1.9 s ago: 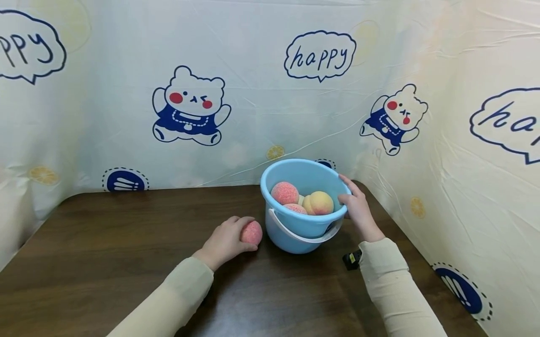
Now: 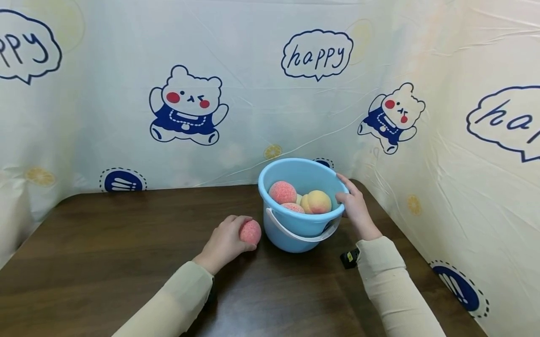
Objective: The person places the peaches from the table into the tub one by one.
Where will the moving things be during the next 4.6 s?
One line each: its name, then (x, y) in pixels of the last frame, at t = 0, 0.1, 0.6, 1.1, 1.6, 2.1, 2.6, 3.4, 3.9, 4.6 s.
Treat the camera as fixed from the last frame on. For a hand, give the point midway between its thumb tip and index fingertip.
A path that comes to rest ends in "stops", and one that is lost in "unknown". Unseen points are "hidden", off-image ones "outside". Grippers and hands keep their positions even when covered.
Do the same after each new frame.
pink peach: (249, 233) (249, 231) (246, 223) (245, 216) (242, 210) (240, 205) (240, 196) (244, 184) (245, 177) (259, 167)
left hand: (245, 233) (246, 231) (243, 222) (242, 215) (238, 210) (236, 204) (236, 195) (241, 181) (243, 176) (255, 166)

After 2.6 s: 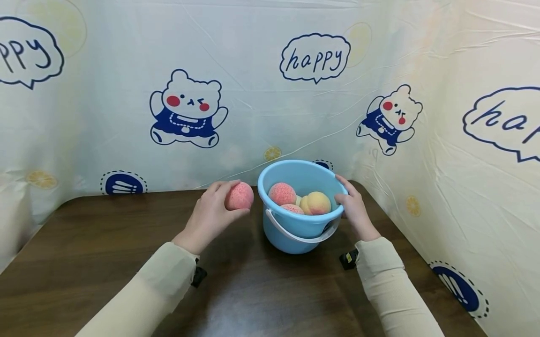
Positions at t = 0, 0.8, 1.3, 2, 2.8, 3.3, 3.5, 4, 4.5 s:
pink peach: (240, 198) (243, 185) (244, 178) (258, 168) (281, 165) (290, 165) (294, 165) (300, 169) (301, 191)
left hand: (236, 196) (240, 183) (242, 177) (255, 168) (279, 163) (288, 164) (292, 165) (297, 168) (292, 174)

